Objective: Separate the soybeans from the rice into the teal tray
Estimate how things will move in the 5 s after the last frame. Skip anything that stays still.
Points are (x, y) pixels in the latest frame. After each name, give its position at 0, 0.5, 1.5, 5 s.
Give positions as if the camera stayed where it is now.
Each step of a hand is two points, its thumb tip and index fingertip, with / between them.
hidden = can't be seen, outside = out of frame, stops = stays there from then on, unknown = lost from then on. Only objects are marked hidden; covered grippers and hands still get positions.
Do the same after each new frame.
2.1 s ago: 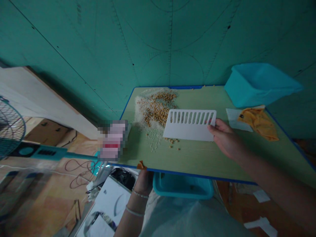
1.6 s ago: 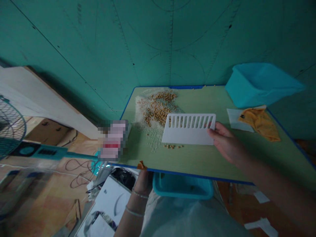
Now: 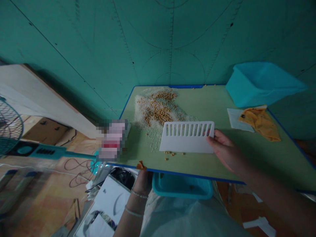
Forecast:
white slotted plastic scraper: (187, 137) (188, 139) (188, 143) (221, 155)
right hand: (205, 136)/(201, 132) (205, 138)/(202, 134) (206, 142)/(203, 141) (241, 158)/(240, 155)

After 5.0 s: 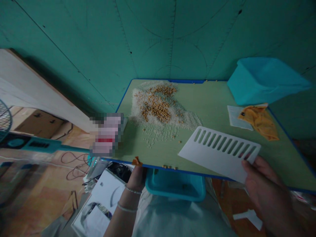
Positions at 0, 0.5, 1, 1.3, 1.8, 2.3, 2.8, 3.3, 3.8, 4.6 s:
white slotted plastic scraper: (219, 153) (207, 155) (198, 145) (191, 149) (191, 152) (213, 131) (234, 126) (233, 130) (220, 128) (207, 133)
right hand: (240, 156)/(238, 153) (229, 157)/(226, 150) (219, 147)/(215, 142) (211, 149)/(206, 143) (212, 150)/(206, 146) (229, 137)/(230, 131) (246, 133)/(252, 124) (248, 136)/(253, 128) (235, 134)/(238, 127) (225, 137)/(225, 133)

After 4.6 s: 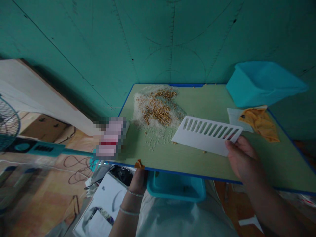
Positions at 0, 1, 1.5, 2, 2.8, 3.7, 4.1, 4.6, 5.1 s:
white slotted plastic scraper: (207, 136) (199, 151) (198, 164) (204, 146) (215, 116) (201, 114) (193, 121) (189, 130) (191, 137)
right hand: (225, 139)/(225, 135) (221, 155)/(216, 148) (221, 168)/(216, 159) unknown

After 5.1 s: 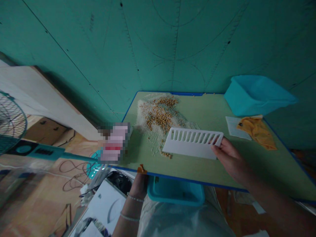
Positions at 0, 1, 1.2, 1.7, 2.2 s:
white slotted plastic scraper: (193, 143) (164, 130) (165, 135) (178, 140) (194, 149)
left hand: (147, 163)/(149, 160) (143, 169)/(146, 165) (146, 169)/(148, 164) (147, 169)/(149, 162) (148, 166)/(150, 158)
right hand: (210, 144)/(205, 140) (177, 128)/(175, 124) (179, 132)/(178, 129) (193, 140)/(192, 136) (212, 150)/(209, 149)

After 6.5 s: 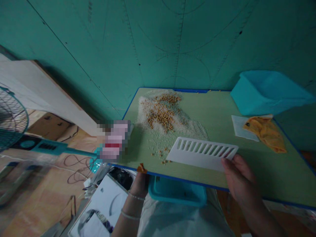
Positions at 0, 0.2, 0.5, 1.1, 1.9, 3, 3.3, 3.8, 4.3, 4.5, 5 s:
white slotted plastic scraper: (202, 154) (198, 154) (194, 153) (190, 156) (190, 163) (166, 160) (177, 151) (215, 136) (213, 149) (213, 154) (208, 153)
right hand: (222, 157)/(218, 152) (218, 158)/(213, 152) (214, 156)/(209, 152) (210, 157)/(204, 152) (212, 163)/(206, 156) (185, 169)/(183, 167) (188, 165)/(190, 163) (224, 152)/(227, 147) unknown

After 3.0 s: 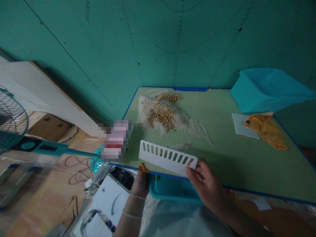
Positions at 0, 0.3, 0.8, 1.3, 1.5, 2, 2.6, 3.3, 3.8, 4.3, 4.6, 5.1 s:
white slotted plastic scraper: (167, 159) (178, 149) (216, 134) (214, 147) (214, 152) (209, 151) (187, 142) (192, 129) (186, 128) (172, 123) (172, 131) (171, 140)
right hand: (186, 168)/(185, 166) (190, 163)/(191, 162) (225, 150)/(228, 145) unknown

